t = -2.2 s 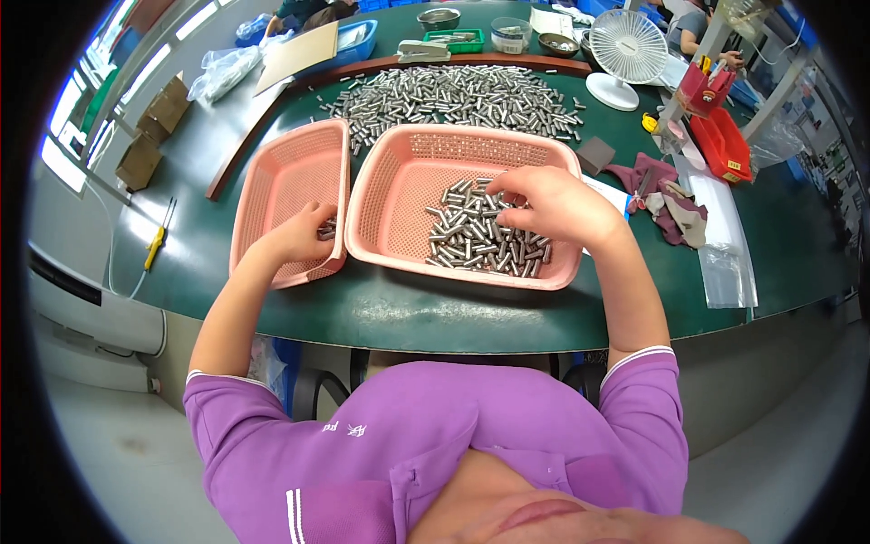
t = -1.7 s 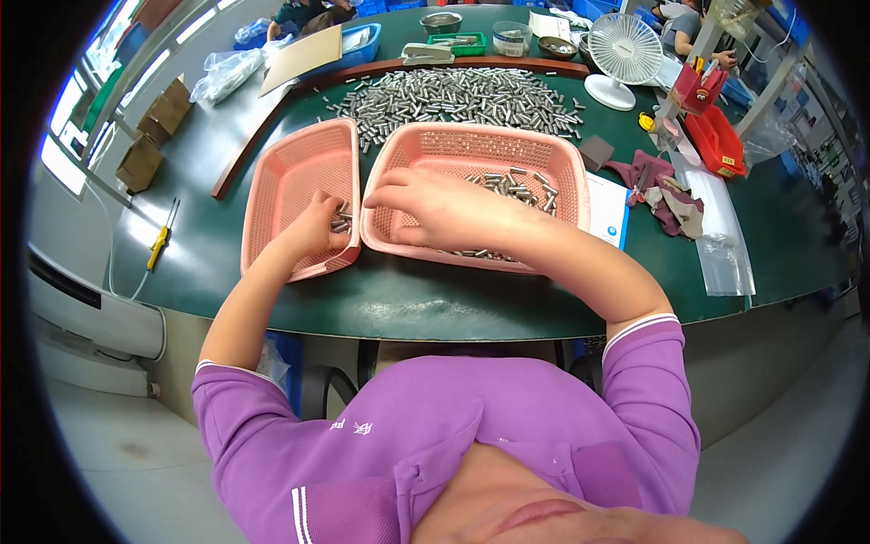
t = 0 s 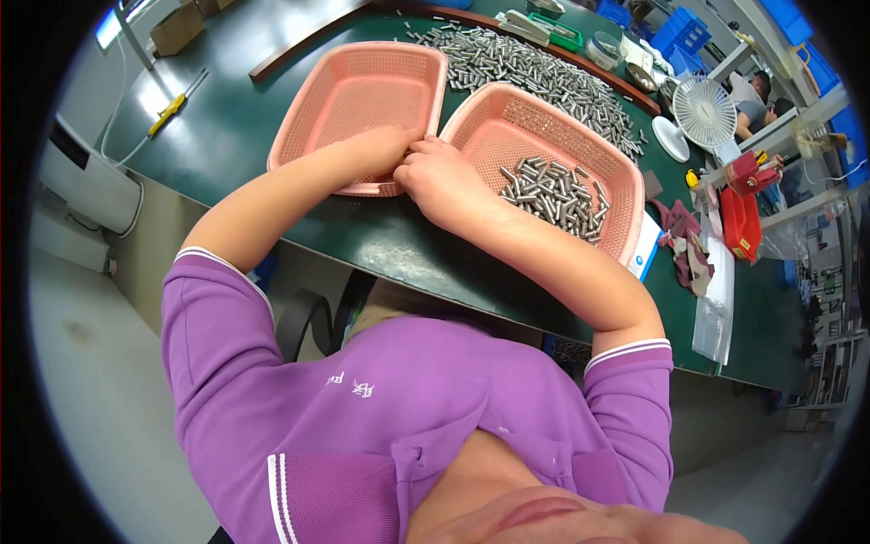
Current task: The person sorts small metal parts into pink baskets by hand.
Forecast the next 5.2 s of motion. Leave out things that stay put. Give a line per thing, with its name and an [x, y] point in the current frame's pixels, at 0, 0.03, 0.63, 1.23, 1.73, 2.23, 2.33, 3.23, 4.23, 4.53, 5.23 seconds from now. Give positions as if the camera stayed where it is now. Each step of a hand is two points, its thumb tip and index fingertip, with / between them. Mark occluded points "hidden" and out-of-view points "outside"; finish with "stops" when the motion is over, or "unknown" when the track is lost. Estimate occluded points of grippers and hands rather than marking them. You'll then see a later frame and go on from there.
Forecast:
small pink basket: [362, 114] [361, 115] [368, 120] [359, 123] [358, 88] stops
handful of metal cylinders: hidden hidden [347, 135] [302, 113] [348, 110] [538, 154] [547, 158] [556, 163] stops
left hand: [413, 157]/[422, 144] [414, 158]/[423, 147] [361, 126]/[361, 132] [294, 101]/[308, 103] [334, 87]/[358, 91] [553, 139]/[560, 149] [559, 141]/[565, 153] [560, 162]/[568, 166] stops
right hand: [410, 185]/[407, 182] [410, 185]/[408, 182] [416, 176]/[404, 167] [390, 182]/[390, 179] [394, 140]/[387, 124] [593, 159]/[593, 132] [585, 154]/[587, 128] [568, 172]/[573, 138] [578, 163]/[585, 130] [575, 166]/[586, 128] [573, 167]/[578, 133]

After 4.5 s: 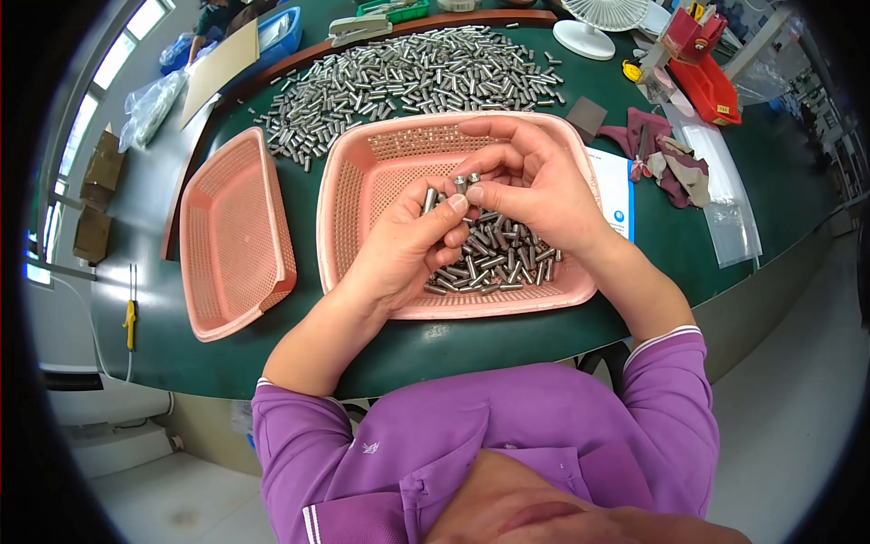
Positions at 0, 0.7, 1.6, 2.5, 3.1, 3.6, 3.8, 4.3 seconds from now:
handful of metal cylinders: [450, 192] [455, 193] [425, 198] [446, 209] [456, 203] [440, 191] [442, 191] [454, 193]
left hand: [462, 196]/[457, 192] [455, 192]/[461, 192] [407, 171]/[433, 162] [428, 186]/[470, 183] [439, 187]/[460, 181] [443, 190]/[446, 178] [441, 190]/[442, 178] [460, 203]/[457, 190]
right hand: [473, 193]/[463, 128] [472, 195]/[456, 143] [478, 180]/[467, 170] [471, 236]/[456, 215] [480, 191]/[470, 168] [477, 184]/[468, 164] [475, 196]/[467, 172] [477, 196]/[468, 156]

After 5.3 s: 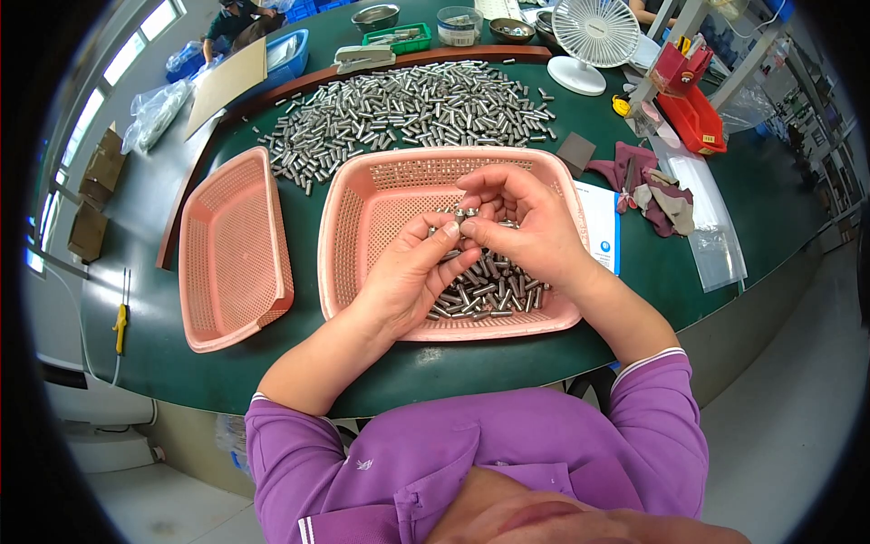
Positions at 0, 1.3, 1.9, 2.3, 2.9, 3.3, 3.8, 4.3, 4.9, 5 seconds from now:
handful of metal cylinders: [454, 222] [459, 221] [462, 224] [455, 222] [420, 231] [422, 230] [436, 249] [437, 235] [438, 228] [440, 227]
left hand: [448, 224]/[455, 220] [451, 222]/[467, 218] [455, 227]/[464, 211] [442, 217]/[458, 211] [406, 205]/[420, 190] [410, 208]/[424, 190] [434, 222]/[459, 208] [424, 218]/[456, 208] [422, 221]/[446, 188] [426, 224]/[448, 188]
right hand: [469, 228]/[462, 185] [466, 227]/[461, 184] [473, 228]/[459, 199] [474, 210]/[463, 194] [479, 191]/[477, 197] [465, 246]/[465, 233] [461, 268]/[450, 249] [459, 268]/[452, 252] [464, 243]/[461, 226] [464, 247]/[462, 223]

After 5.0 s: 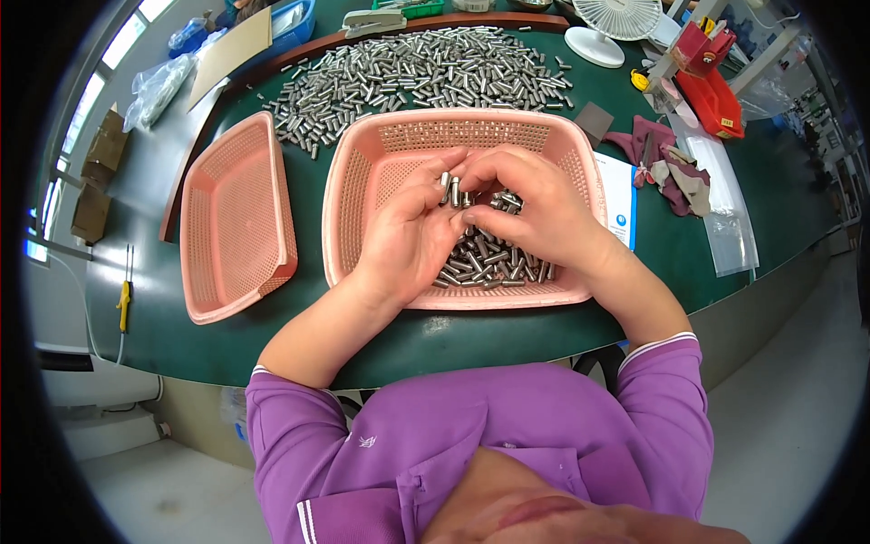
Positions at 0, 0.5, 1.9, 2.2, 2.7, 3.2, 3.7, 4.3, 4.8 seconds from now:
left hand: [438, 188]/[461, 151] [453, 202]/[472, 163] [471, 212]/[460, 148] [476, 205]/[485, 166] [467, 196]/[480, 176] [468, 193]/[483, 165] [471, 193]/[488, 170] [471, 201]/[488, 166] [469, 206]/[490, 166]
right hand: [477, 213]/[476, 187] [479, 210]/[473, 179] [484, 204]/[472, 185] [486, 201]/[477, 177] [483, 192]/[482, 170] [489, 185]/[490, 153] [488, 187]/[486, 151] [485, 190]/[483, 151] [486, 195]/[482, 153]

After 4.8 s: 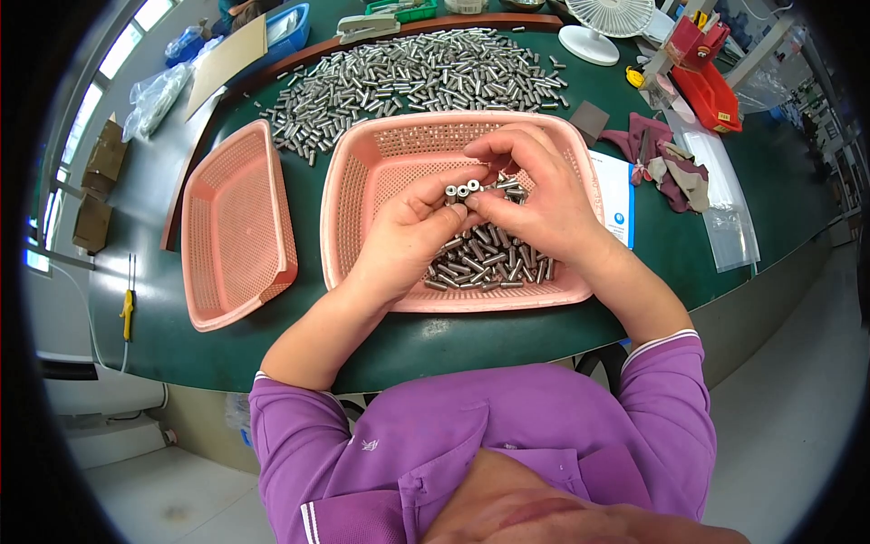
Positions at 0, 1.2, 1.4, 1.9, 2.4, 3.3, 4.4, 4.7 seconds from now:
small pink basket: [238, 226] [238, 226] [236, 222] [235, 221] [178, 295] [135, 334] [150, 308] [158, 321]
large pink basket with metal parts: [461, 214] [461, 214] [450, 218] [461, 202] [330, 286] [250, 243] [234, 234] [234, 234]
left hand: [465, 208]/[485, 168] [405, 200]/[389, 141] [211, 220]/[171, 206] [199, 298]/[198, 287] [177, 355]/[175, 350] [165, 421]/[152, 404] [159, 332]/[157, 332] [162, 301]/[131, 292]
right hand: [482, 197]/[477, 155] [481, 215]/[476, 194] [504, 171]/[505, 133] [585, 218]/[577, 149] [434, 322]/[429, 239] [271, 337]/[258, 332] [532, 214]/[517, 204] [536, 211]/[527, 192]

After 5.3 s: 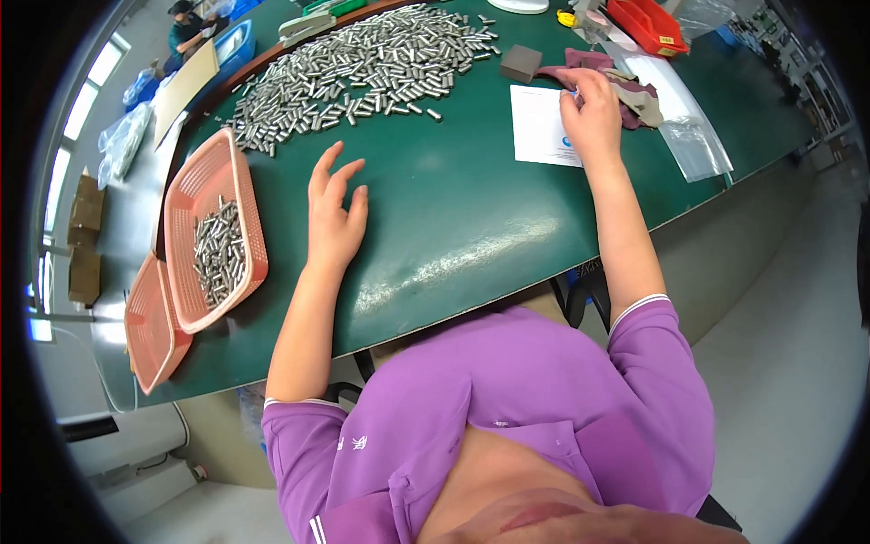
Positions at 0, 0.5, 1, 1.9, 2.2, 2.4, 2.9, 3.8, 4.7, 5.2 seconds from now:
maroon and beige rag: [623, 92] [623, 92] [623, 92] [558, 31] [374, 263] [349, 187] [443, 154] [684, 143] [514, 205] [379, 186]
small pink-handled snips: [578, 92] [586, 82] [569, 44] [525, 44] stops
left hand: [359, 188]/[361, 162] [352, 187]/[358, 167] [351, 186]/[355, 168] [283, 178]/[271, 156] [235, 187]/[234, 156] [244, 189]/[244, 156] [293, 173]/[297, 150] [311, 173]/[307, 154] [310, 174]/[307, 155] [276, 174]/[278, 155]
right hand: [570, 92]/[564, 74] [580, 88]/[587, 80] [561, 53]/[573, 41] [566, 20]/outside [351, 319]/[328, 314] [302, 219]/[296, 204] [398, 171]/[400, 155] [692, 149]/[692, 130] [509, 220]/[500, 205] [330, 225]/[320, 212]

